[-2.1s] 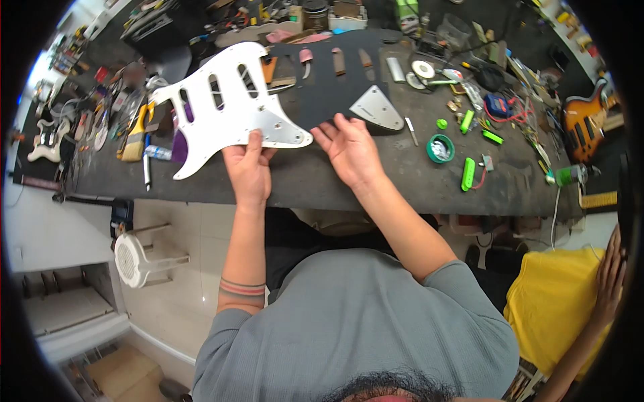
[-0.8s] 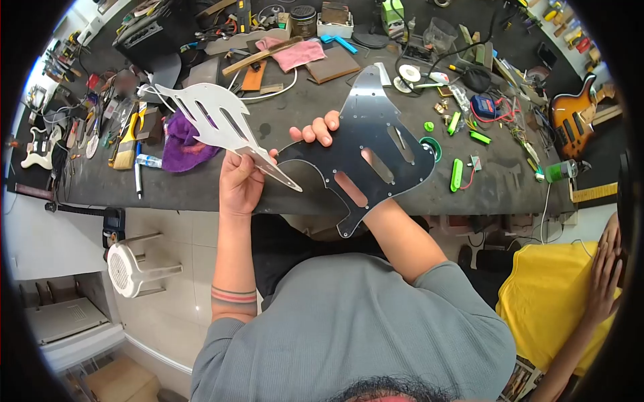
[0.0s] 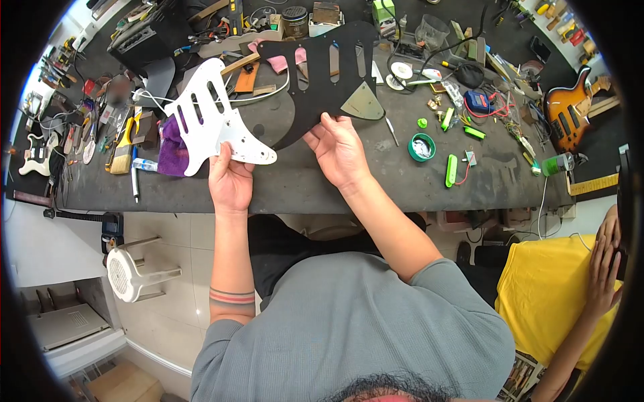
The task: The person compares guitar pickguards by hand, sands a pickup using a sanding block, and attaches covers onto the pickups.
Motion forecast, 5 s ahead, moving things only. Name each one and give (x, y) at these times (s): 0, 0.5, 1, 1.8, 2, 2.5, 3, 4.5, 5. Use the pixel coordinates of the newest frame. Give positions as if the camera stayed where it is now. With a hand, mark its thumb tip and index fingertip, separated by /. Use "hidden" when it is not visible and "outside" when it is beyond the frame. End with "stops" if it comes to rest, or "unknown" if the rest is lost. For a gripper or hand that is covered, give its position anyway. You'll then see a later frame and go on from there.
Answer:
left hand: (219, 147)/(223, 130) (240, 140)/(240, 125) (242, 139)/(239, 125) (246, 139)/(244, 127) stops
right hand: (327, 112)/(327, 109) (325, 119)/(321, 116) (320, 123)/(316, 122) (320, 124)/(314, 123) (320, 124)/(313, 124) stops

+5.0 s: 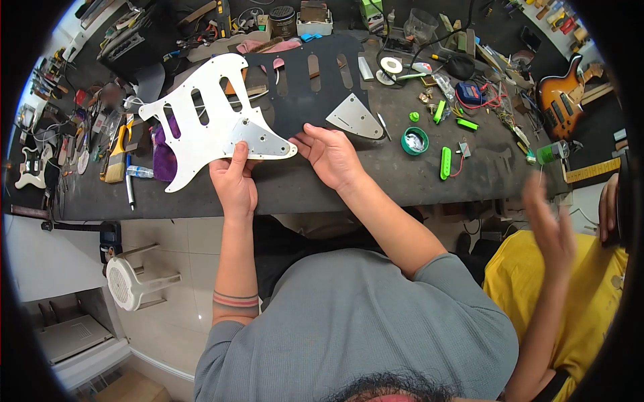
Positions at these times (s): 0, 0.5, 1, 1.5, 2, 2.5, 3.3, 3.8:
black guitar pickguard: (313, 91) (312, 92) (313, 92) (312, 92) (323, 87) (320, 87) (319, 88) (292, 83)
left hand: (239, 141)/(236, 132) (238, 141)/(237, 134) (238, 141)/(238, 133) (239, 144)/(235, 132) (223, 146)/(220, 131) (228, 145)/(224, 131) (226, 146)/(223, 131) (227, 143)/(217, 125)
right hand: (310, 123)/(306, 127) (310, 124)/(305, 127) (310, 124)/(305, 127) (308, 124)/(301, 121) (319, 117)/(312, 115) (315, 120)/(310, 118) (313, 121)/(306, 117) (306, 157)/(288, 125)

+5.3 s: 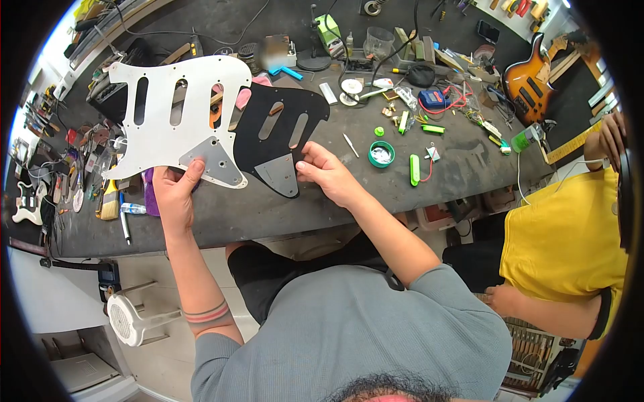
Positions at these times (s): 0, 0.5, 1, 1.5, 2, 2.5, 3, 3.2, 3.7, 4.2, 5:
white guitar pickguard: (181, 123) (186, 123) (243, 118) (277, 117) (274, 128) (274, 128) (279, 134) (277, 133) (275, 133) (279, 133) (296, 93)
black guitar pickguard: (274, 136) (277, 133) (308, 125) (312, 148) hidden hidden hidden hidden hidden hidden (286, 132)
left hand: (199, 160)/(186, 140) (207, 162)/(190, 138) (251, 156)/(233, 130) (272, 166)/(265, 148) (244, 159)/(275, 165) (237, 158)/(274, 165) (245, 180)/(286, 180) (245, 184)/(281, 183) (248, 184)/(282, 183) (260, 191)/(285, 194) (247, 173)/(240, 149)
right hand: (298, 163)/(287, 152) (299, 169)/(291, 156) (321, 155)/(311, 142) (328, 125)/(320, 112) (321, 129)/(312, 110) (320, 109)/(303, 112) (320, 100)/(303, 113) (321, 97)/(305, 110) (314, 102)/(310, 111) (323, 95)/(319, 95) (319, 102)/(305, 111)

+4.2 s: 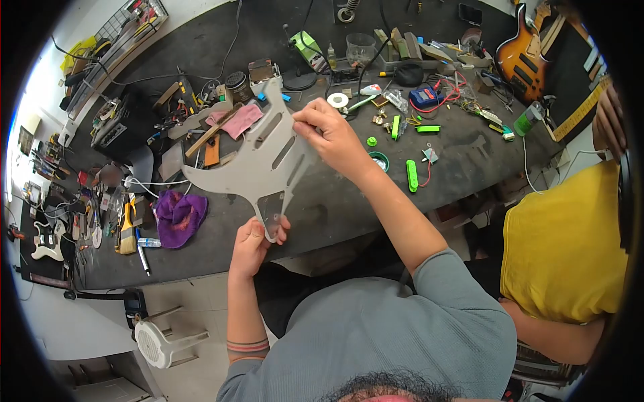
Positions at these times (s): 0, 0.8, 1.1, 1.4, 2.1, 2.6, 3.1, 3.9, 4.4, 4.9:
white guitar pickguard: (265, 164) (276, 121) (270, 125) (265, 129) (251, 137) hidden hidden (241, 178) (200, 188) (237, 188)
black guitar pickguard: hidden (274, 160) (275, 169) (278, 167) (266, 175) (261, 181) (262, 184) (262, 178) (282, 155) (261, 174)
left hand: (256, 221)/(282, 219) (243, 204)/(233, 182) (247, 196)/(256, 192) (252, 196)/(259, 194) (243, 207)/(249, 202) (242, 212)/(253, 207) (241, 219)/(253, 206) (229, 199)/(233, 192) (182, 216)/(186, 206) (229, 200)/(237, 185)
right hand: (299, 121)/(297, 121) (300, 126)/(290, 136) (297, 129)/(288, 141) (301, 129)/(292, 139) (291, 140)/(281, 142) (277, 142)/(270, 148) (276, 145)/(269, 149) (279, 145)/(275, 139) (300, 112)/(293, 105) (276, 126)/(275, 119)

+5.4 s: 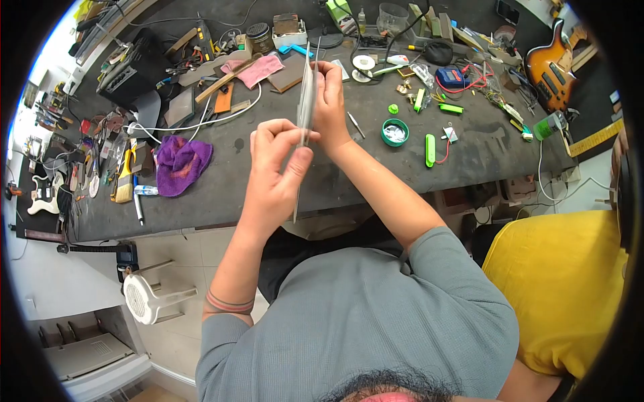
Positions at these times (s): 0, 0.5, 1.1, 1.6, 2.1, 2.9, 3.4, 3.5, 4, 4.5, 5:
white guitar pickguard: (304, 121) (301, 132) (289, 110) (277, 117) (273, 113) (275, 121) (223, 100) (226, 96) (261, 54) (268, 109) (295, 154)
black guitar pickguard: (312, 106) hidden hidden hidden hidden hidden (174, 133) (176, 132) (177, 136) (178, 144) (205, 139)
left hand: (311, 153)/(310, 140) (307, 175)/(305, 172) (268, 132)/(274, 132) (240, 149)/(266, 148) (241, 176)/(268, 170) (260, 155)/(274, 143) (233, 127)/(232, 120) (233, 137)/(236, 130) (227, 159)/(208, 138) (232, 165)/(207, 140) (261, 165)/(245, 142)
right hand: (316, 75)/(314, 68) (339, 89)/(315, 99) (324, 74)/(311, 78) (312, 69)/(293, 77) (308, 56)/(286, 58) (292, 71)/(278, 82) (261, 110)/(254, 99) (262, 102)/(264, 102) (298, 64)/(290, 62) (307, 97)/(294, 95) (323, 128)/(316, 118)

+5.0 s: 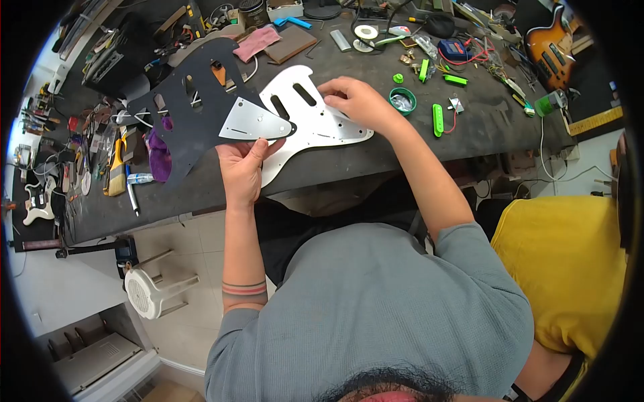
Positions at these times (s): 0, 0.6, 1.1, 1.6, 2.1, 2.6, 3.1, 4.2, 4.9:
black guitar pickguard: (201, 113) (213, 106) (210, 102) (216, 105) (208, 107) (255, 76) (268, 56) (259, 84) (312, 45)
left hand: (265, 137)/(246, 113) (270, 136)/(256, 115) (273, 141)/(259, 120) (266, 131)/(248, 114) (265, 134)/(247, 115) (276, 115)/(266, 91) (285, 122)/(277, 104) (219, 119)/(223, 103) (325, 137)/(303, 97)
right hand: (328, 97)/(320, 87) (303, 163)/(285, 118) (281, 152)/(262, 109) (336, 152)/(324, 122) (334, 166)/(324, 160) (332, 131)/(323, 121) (333, 135)/(323, 127) (332, 60)/(316, 64) (347, 93)/(337, 94)

